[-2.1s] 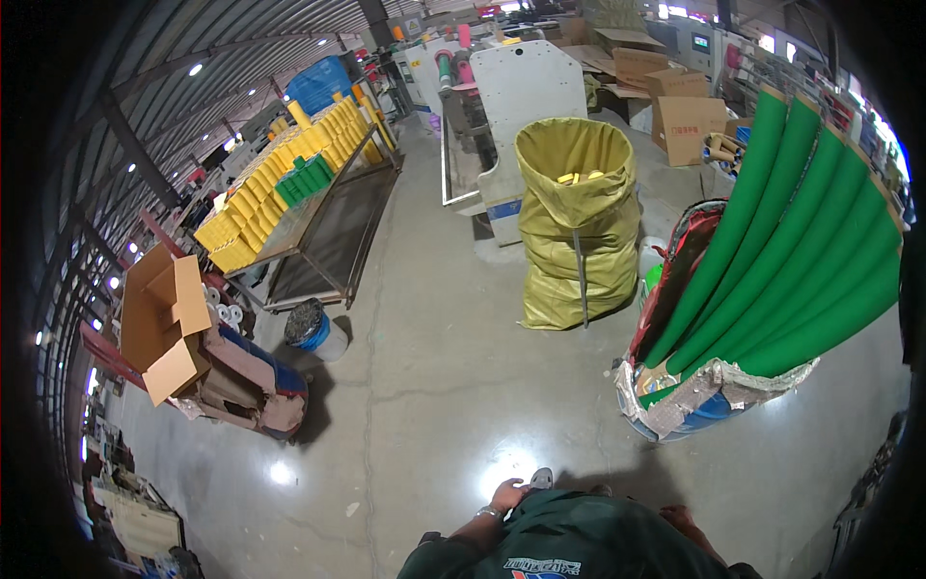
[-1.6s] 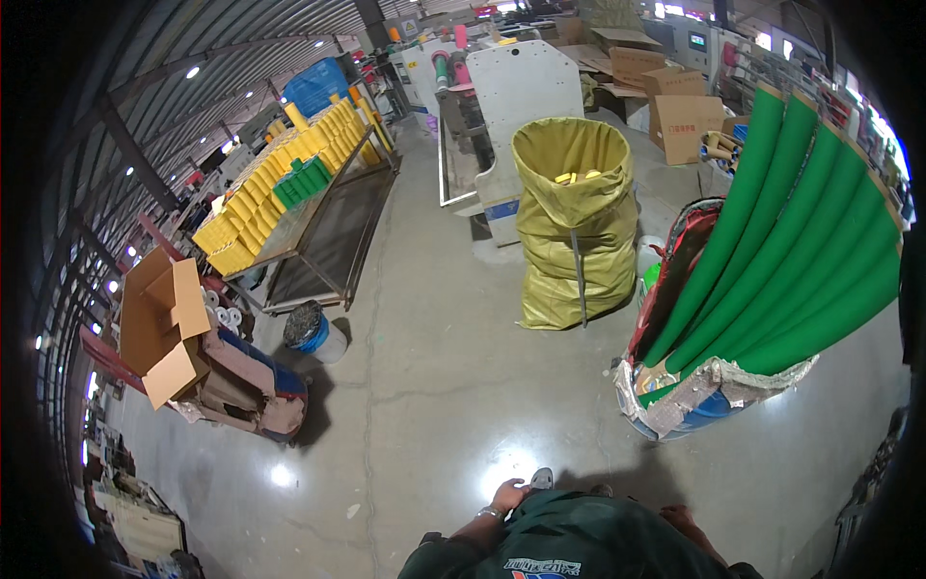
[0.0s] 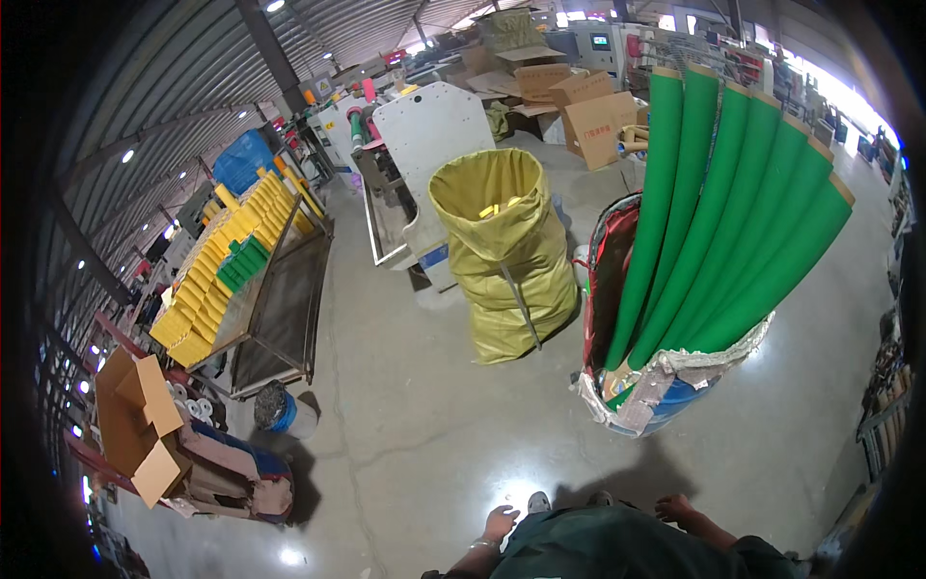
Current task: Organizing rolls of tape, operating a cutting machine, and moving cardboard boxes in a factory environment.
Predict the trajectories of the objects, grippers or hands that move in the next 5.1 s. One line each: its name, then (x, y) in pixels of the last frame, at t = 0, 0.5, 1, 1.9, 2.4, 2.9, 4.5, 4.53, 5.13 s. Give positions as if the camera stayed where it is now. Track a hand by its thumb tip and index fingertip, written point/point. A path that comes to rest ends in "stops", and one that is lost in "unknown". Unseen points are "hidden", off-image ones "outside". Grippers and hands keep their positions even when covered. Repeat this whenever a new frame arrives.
left hand: (519, 512)/(515, 509) (521, 509)/(516, 506) (523, 511)/(518, 507) (526, 511)/(520, 507) (530, 511)/(525, 508) (538, 520)/(532, 515) (467, 479)/(474, 476) (463, 477)/(469, 473) (410, 459)/(408, 460)

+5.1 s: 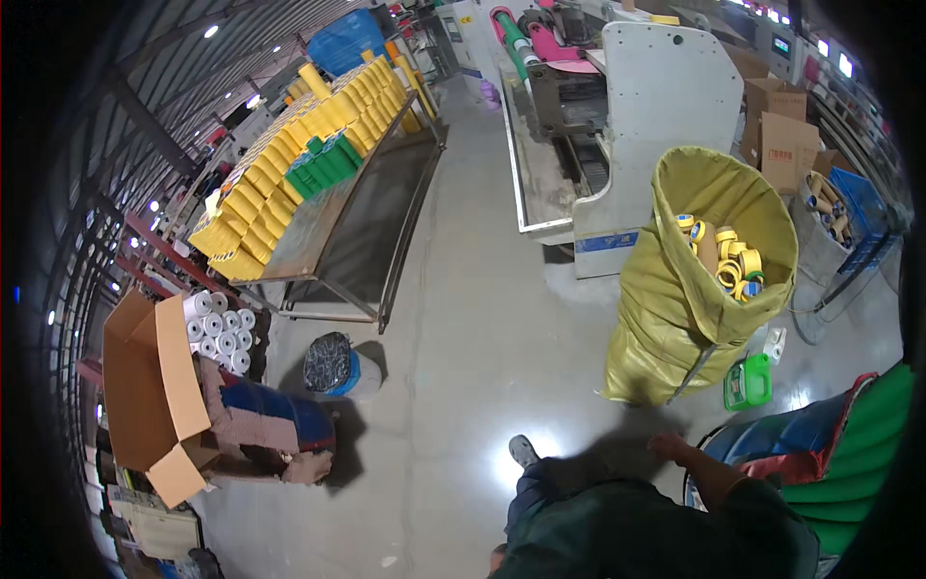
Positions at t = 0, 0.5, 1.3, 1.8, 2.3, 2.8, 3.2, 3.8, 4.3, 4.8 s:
left hand: (517, 551)/(510, 544) (433, 431)/(431, 428) (411, 342)/(411, 339) (392, 266)/(393, 265) (401, 215)/(403, 216) (411, 172)/(413, 174) (419, 150)/(420, 151) (443, 121)/(445, 122) (463, 103)/(465, 105) (466, 103)/(468, 106)
right hand: (651, 451)/(650, 449) (584, 405)/(586, 404) (544, 288)/(544, 286) (505, 248)/(506, 247) (497, 199)/(499, 199) (476, 79)/(481, 69) (493, 49)/(498, 36) (509, 47)/(519, 36) stops

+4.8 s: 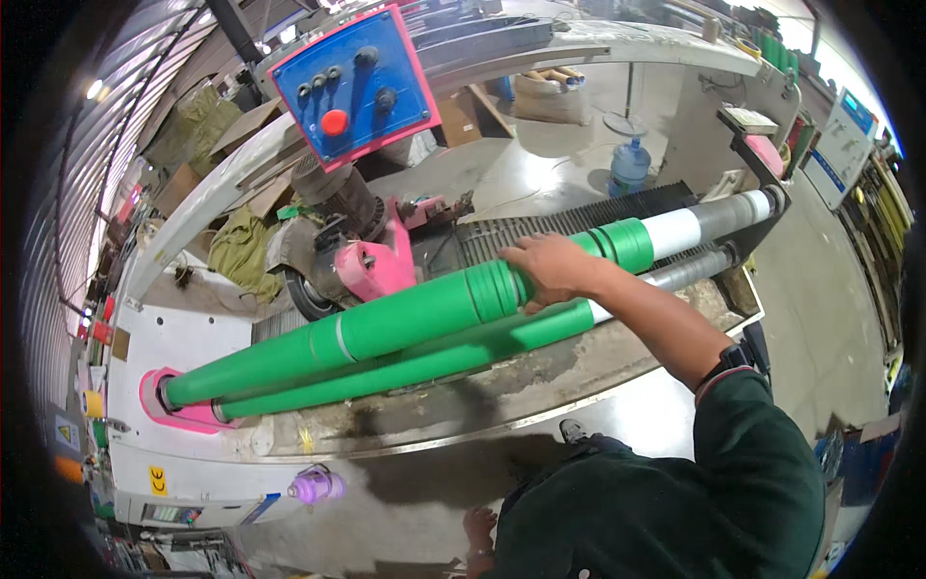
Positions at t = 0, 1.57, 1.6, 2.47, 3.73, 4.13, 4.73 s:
stack of cut green tape rolls: (561, 268) (585, 261) stops
left hand: (478, 510)/(481, 505) (493, 498)/(494, 495) (493, 498)/(494, 495) (497, 505)/(494, 500) (516, 520)/(511, 516) (492, 480)/(501, 480) (631, 399)/(629, 403)
right hand: (536, 307)/(510, 256) (551, 424)/(532, 398) (569, 424)/(552, 401) (609, 368)/(602, 342) (561, 347)/(544, 317) (675, 466)/(683, 454) (732, 455)/(732, 453)

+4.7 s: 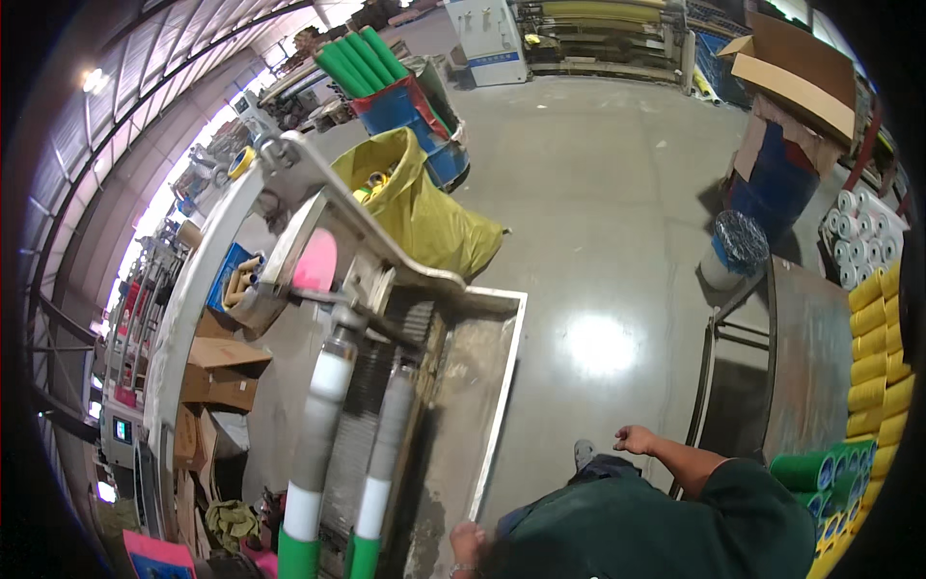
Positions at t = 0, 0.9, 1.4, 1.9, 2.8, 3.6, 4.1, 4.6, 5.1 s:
left hand: (473, 525)/(476, 529) (518, 242)/(518, 244) (522, 208)/(522, 211) (495, 142)/(494, 144) (462, 83)/(459, 86) unknown
right hand: (615, 448)/(619, 436) (661, 293)/(661, 293) (638, 163)/(638, 162) (593, 127)/(594, 130) (522, 63)/(522, 65) (486, 52)/(488, 54) (460, 50)/(462, 53) (450, 49)/(452, 51) (436, 41)/(438, 42)

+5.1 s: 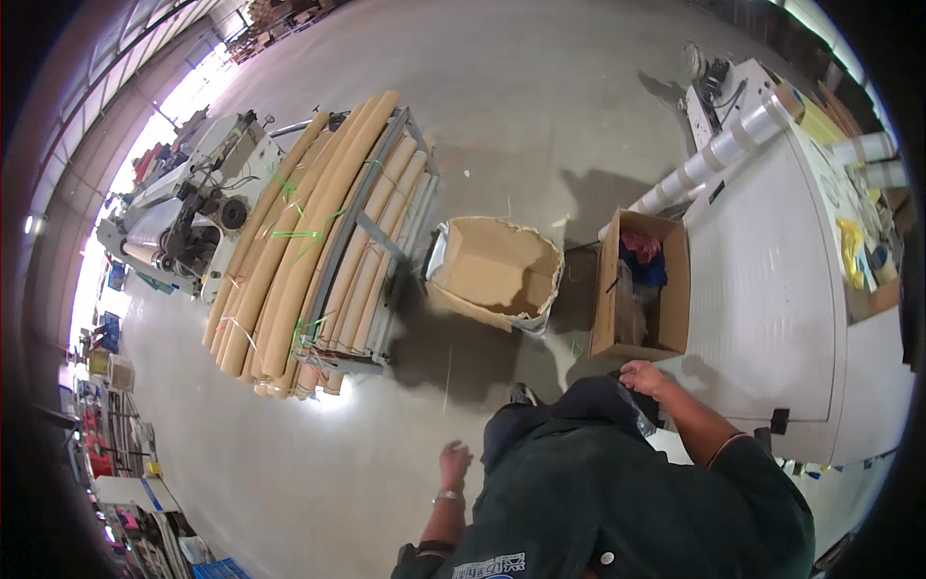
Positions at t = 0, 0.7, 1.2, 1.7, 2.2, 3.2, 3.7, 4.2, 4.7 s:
left hand: (468, 449)/(463, 443) (455, 410)/(453, 407) (465, 288)/(466, 290) (464, 244)/(469, 251) (443, 81)/(442, 85) (398, 47)/(398, 49) (394, 46)/(394, 49) (370, 26)/(370, 28) (367, 32)/(366, 34)
right hand: (624, 380)/(625, 375) (615, 336)/(617, 336) (612, 252)/(614, 256) (567, 139)/(568, 141) (566, 118)/(571, 124) (475, 35)/(476, 37) (445, 13)/(446, 14) (423, 14)/(424, 15) (408, 6)/(408, 7)

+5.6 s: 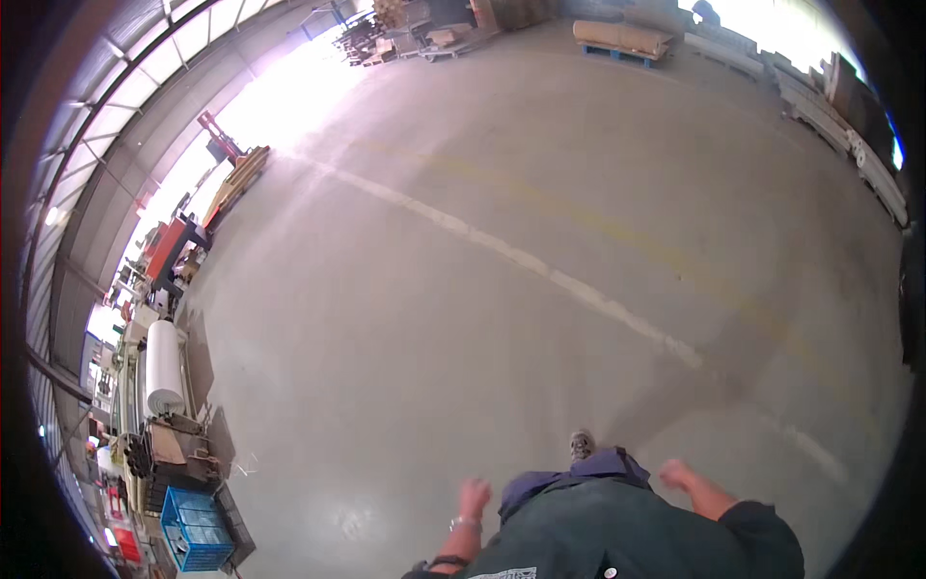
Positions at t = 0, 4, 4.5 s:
left hand: (484, 485)/(483, 481) (398, 40)/(398, 40) (403, 84)/(403, 84)
right hand: (660, 482)/(662, 481) (449, 64)/(451, 66) (432, 53)/(433, 54)

